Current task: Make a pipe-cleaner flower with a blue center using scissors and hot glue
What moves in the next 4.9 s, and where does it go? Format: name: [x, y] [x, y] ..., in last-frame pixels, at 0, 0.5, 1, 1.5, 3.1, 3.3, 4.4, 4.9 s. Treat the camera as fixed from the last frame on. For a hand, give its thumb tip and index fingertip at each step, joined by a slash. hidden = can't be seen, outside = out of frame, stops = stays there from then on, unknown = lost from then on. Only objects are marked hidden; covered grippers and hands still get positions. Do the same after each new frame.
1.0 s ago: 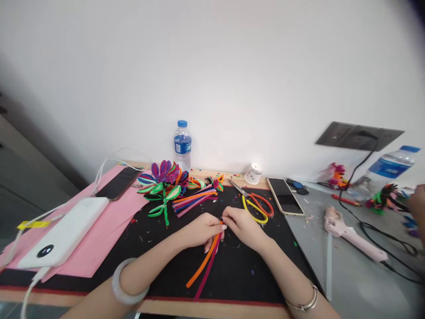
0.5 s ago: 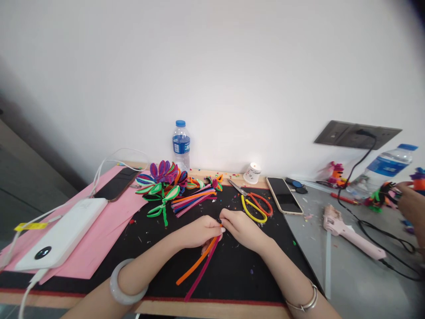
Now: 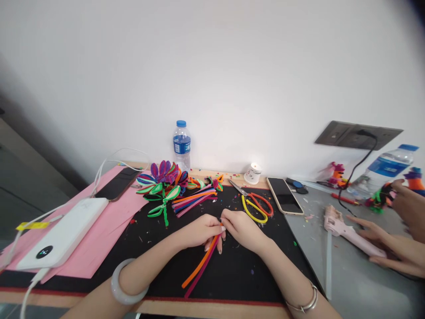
orange pipe cleaner: [207, 256] [205, 254] [205, 255] [205, 255] [209, 210] [211, 208] [223, 219] [223, 223]
magenta pipe cleaner: [207, 262] [205, 259] [205, 260] [205, 260] hidden [232, 238] stops
left hand: [229, 227]/[224, 238] [228, 227]/[222, 240] [228, 228]/[223, 242] [228, 228]/[223, 241] [211, 197]/[215, 203] [211, 198]/[213, 202] [223, 220]/[219, 235] [221, 223]/[216, 237]

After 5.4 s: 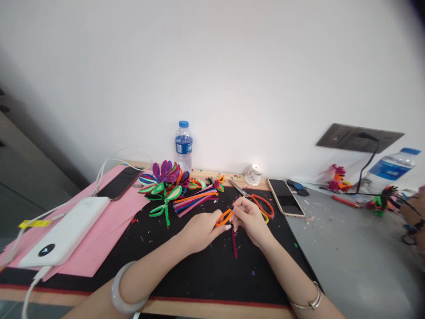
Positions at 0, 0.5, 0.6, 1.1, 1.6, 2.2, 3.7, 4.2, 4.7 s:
orange pipe cleaner: [224, 217] [226, 212] [227, 210] [227, 211] [223, 212] [217, 209] [211, 204] hidden hidden
magenta pipe cleaner: [234, 240] [234, 240] [234, 240] [234, 240] [234, 240] [234, 240] [222, 214] [232, 232] [225, 220]
left hand: [227, 227]/[219, 227] [220, 215]/[219, 221] [220, 214]/[219, 221] [220, 214]/[218, 220] [221, 214]/[218, 219] [221, 207]/[223, 214] [213, 208]/[220, 203] [219, 208]/[221, 221] [214, 202]/[220, 207]
right hand: [233, 206]/[235, 209] [235, 204]/[236, 209] [236, 202]/[237, 209] [243, 199]/[240, 193] [232, 209]/[232, 218] [225, 214]/[225, 225] [228, 220]/[225, 217] [225, 218]/[227, 214] [226, 223]/[221, 218]

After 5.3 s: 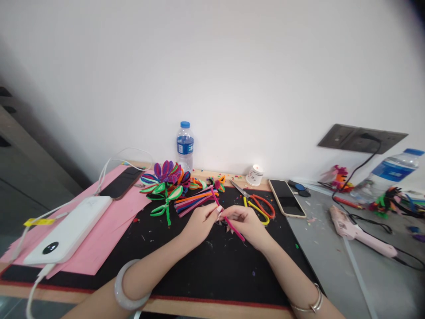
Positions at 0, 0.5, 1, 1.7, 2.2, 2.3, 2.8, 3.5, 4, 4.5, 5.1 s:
magenta pipe cleaner: [224, 218] [225, 213] [227, 216] [224, 208] [228, 215] [229, 215] [229, 218] [228, 213] stops
left hand: [220, 208]/[218, 221] [221, 210]/[220, 222] [222, 218]/[222, 226] [220, 209]/[221, 221] [223, 219]/[219, 231] [224, 222]/[219, 234] [225, 227]/[220, 238] [223, 220]/[220, 219] [219, 217]/[223, 216] [219, 215]/[220, 220] [221, 215]/[217, 223]
right hand: [226, 222]/[221, 217] [233, 209]/[231, 211] [232, 208]/[232, 213] [229, 210]/[233, 214] [235, 203]/[228, 206] [234, 205]/[226, 210] [231, 211]/[228, 217] [234, 206]/[236, 208] [231, 208]/[236, 211] [235, 204]/[240, 210] [237, 203]/[241, 208]

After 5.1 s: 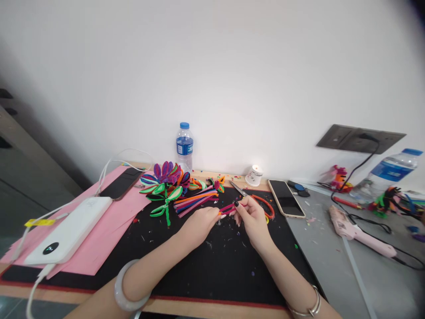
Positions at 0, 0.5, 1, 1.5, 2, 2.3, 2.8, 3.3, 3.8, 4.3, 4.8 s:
left hand: [220, 215]/[217, 223] [219, 214]/[216, 222] [222, 214]/[223, 227] [224, 216]/[223, 235] [224, 218]/[222, 237] [224, 219]/[222, 237] [221, 216]/[219, 234] [220, 215]/[217, 233] [220, 212]/[216, 229] [222, 216]/[218, 233] [222, 216]/[217, 233]

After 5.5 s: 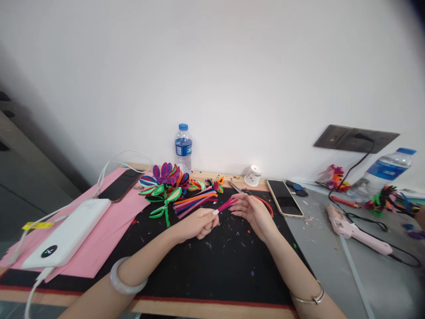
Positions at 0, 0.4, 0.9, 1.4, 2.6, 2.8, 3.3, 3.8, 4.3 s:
magenta pipe cleaner: [226, 205] [230, 211] [233, 212] [232, 210] [229, 211] [230, 214] [229, 211] [226, 209] [226, 209]
left hand: [219, 210]/[215, 225] [221, 215]/[216, 231] [223, 217]/[220, 230] [223, 217]/[223, 228] [222, 216]/[220, 231] [223, 219]/[221, 234] [220, 213]/[220, 226] [219, 209]/[220, 221] [219, 209]/[220, 221]
right hand: [249, 193]/[236, 197] [232, 218]/[227, 206] [232, 215]/[229, 216] [233, 212]/[231, 214] [236, 205]/[237, 207] [236, 204]/[236, 208] [238, 201]/[235, 202] [233, 208]/[229, 202] [233, 208]/[231, 207]

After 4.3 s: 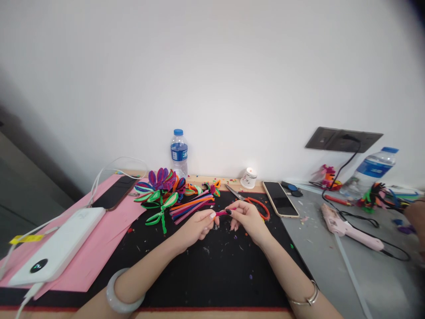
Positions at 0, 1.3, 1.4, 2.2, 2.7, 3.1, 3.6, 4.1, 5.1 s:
magenta pipe cleaner: [222, 213] [232, 212] [232, 210] [232, 212] [236, 218] [233, 213] [236, 220] [237, 220] [229, 213]
left hand: [215, 212]/[217, 225] [219, 222]/[215, 227] [219, 223]/[215, 227] [219, 223]/[215, 225] [220, 224]/[216, 226] [220, 222]/[216, 223] [220, 222]/[215, 224] [221, 224]/[216, 226] [222, 220]/[216, 229]
right hand: [229, 211]/[228, 210] [228, 217]/[225, 217] [229, 215]/[225, 214] [230, 218]/[224, 216] [226, 223]/[225, 221] [230, 214]/[222, 213] [226, 223]/[224, 221] [226, 223]/[224, 222] [225, 218]/[229, 225]

